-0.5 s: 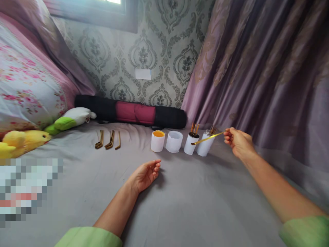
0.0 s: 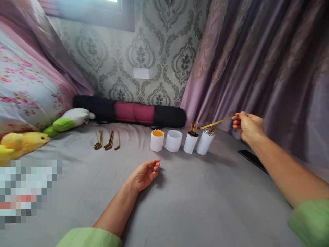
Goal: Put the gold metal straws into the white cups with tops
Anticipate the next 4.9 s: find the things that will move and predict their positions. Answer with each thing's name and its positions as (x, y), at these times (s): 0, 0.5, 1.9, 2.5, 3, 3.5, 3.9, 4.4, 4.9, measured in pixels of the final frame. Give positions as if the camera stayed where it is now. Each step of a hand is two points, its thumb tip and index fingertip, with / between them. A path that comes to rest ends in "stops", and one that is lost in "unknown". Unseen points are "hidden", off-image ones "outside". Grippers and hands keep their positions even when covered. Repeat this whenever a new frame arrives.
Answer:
gold metal straw: (218, 122) (213, 120) (197, 126) stops
right hand: (240, 113)/(236, 115) (231, 108)/(227, 111) (199, 116)/(198, 119) (195, 120)/(194, 122) (195, 122)/(194, 124) (196, 122)/(197, 121) (196, 122)/(196, 122) (196, 122)/(196, 122) (198, 120)/(197, 121)

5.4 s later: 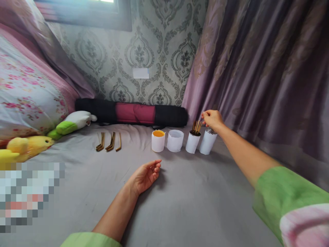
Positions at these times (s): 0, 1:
right hand: (203, 113)/(201, 116) (219, 109)/(215, 115)

